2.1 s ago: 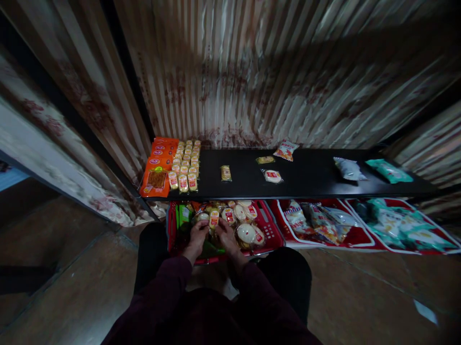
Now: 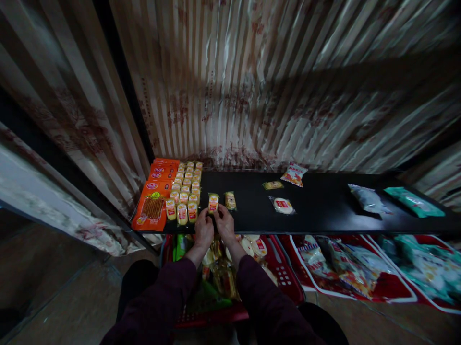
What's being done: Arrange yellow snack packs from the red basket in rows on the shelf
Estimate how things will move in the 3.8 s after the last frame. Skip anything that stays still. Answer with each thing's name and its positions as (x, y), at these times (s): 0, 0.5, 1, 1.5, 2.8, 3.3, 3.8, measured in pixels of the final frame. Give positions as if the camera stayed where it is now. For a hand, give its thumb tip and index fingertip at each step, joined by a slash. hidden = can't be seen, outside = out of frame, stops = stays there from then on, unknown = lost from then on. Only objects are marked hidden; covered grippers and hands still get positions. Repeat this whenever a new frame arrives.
yellow snack pack: (213, 203) (212, 193) (212, 184) (212, 178) (207, 166) stops
left hand: (209, 218)/(211, 209) (209, 202)/(211, 198) (209, 193)/(211, 190) (210, 186)/(212, 184) (211, 171)/(212, 173) unknown
right hand: (215, 210)/(214, 204) (213, 200)/(213, 195) (213, 192)/(213, 187) (212, 186)/(213, 181) (210, 176)/(210, 172) stops

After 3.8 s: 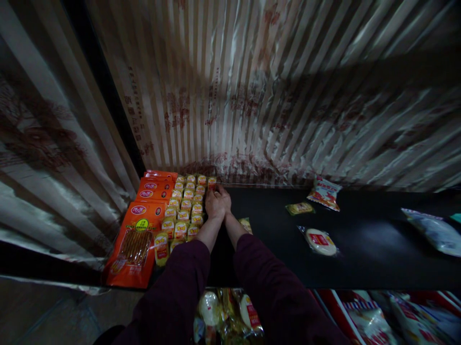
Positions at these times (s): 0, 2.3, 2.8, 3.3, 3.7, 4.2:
yellow snack pack: (212, 182) (213, 197) stops
yellow snack pack: (246, 225) (237, 265) (237, 265) (233, 264) stops
left hand: (220, 191)/(221, 190) (231, 276)/(232, 268) (234, 285)/(230, 273) (239, 296)/(234, 278) (241, 306)/(233, 274) (240, 308)/(235, 278)
right hand: (216, 196)/(212, 188) (245, 271)/(248, 264) (247, 277)/(248, 272) (247, 281)/(244, 271) (242, 294)/(241, 278) (243, 312)/(242, 283)

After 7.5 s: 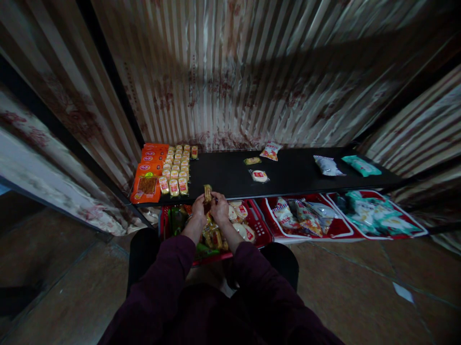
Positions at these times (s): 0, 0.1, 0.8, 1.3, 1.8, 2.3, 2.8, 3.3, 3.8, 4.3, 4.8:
yellow snack pack: (207, 193) (208, 193) (208, 192) (207, 189) (206, 181) (204, 176) (203, 167) (201, 163) (199, 157) stops
left hand: (207, 198)/(207, 193) (207, 198)/(207, 193) (209, 199)/(206, 194) (208, 196)/(205, 193) (203, 189)/(203, 185) (198, 184)/(201, 179) (199, 174)/(201, 171) (199, 168)/(200, 166) (199, 162)/(199, 160) stops
right hand: (215, 199)/(210, 194) (215, 198)/(211, 194) (210, 195)/(210, 193) (214, 192)/(212, 190) (211, 186)/(209, 185) (209, 180)/(207, 180) (206, 174)/(206, 173) (204, 168)/(204, 168) (202, 163)/(202, 163) (201, 162)/(201, 161) (200, 161)/(200, 160)

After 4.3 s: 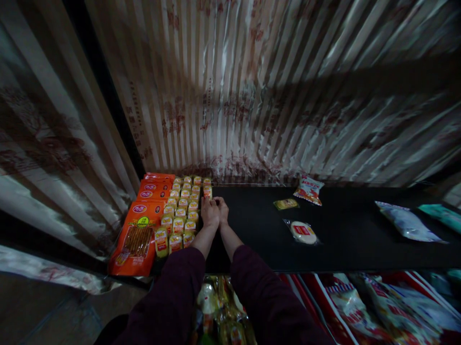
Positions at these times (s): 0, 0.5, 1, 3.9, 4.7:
left hand: (210, 201)/(210, 197) (211, 201)/(213, 196) (212, 200)/(212, 193) (216, 199)/(215, 193) (224, 243)/(227, 234)
right hand: (213, 204)/(213, 202) (211, 201)/(212, 199) (209, 197)/(210, 192) (210, 200)/(210, 192) (223, 240)/(217, 230)

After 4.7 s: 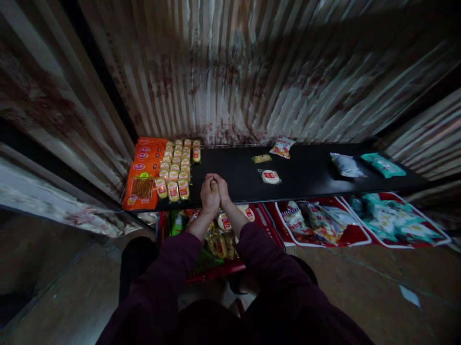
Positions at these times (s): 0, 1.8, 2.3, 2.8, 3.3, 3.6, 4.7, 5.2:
yellow snack pack: hidden hidden hidden (216, 249) (216, 249) (216, 246) (212, 236) (212, 231)
right hand: (211, 183)/(206, 177) (224, 245)/(219, 239) unknown

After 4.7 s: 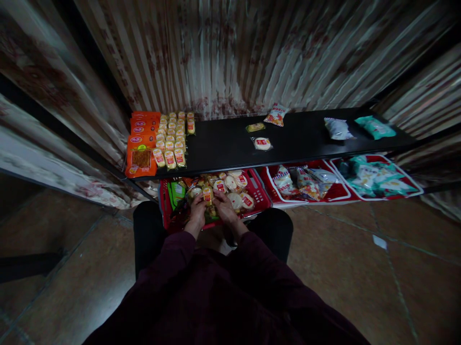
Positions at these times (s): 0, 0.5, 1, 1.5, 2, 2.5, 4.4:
yellow snack pack: (208, 196) (207, 191) (208, 187) (208, 183) (206, 184) (207, 185) (206, 188)
left hand: (208, 203)/(205, 192) (206, 198)/(203, 190) (206, 193)/(205, 186) (209, 189)/(208, 185) (205, 188)/(204, 189) (206, 189)/(206, 188) (207, 192)/(207, 186)
right hand: (212, 199)/(212, 192) (211, 194)/(212, 188) (212, 191)/(213, 185) (212, 188)/(212, 182) (214, 188)/(212, 182) (213, 189)/(213, 183) (214, 193)/(209, 188)

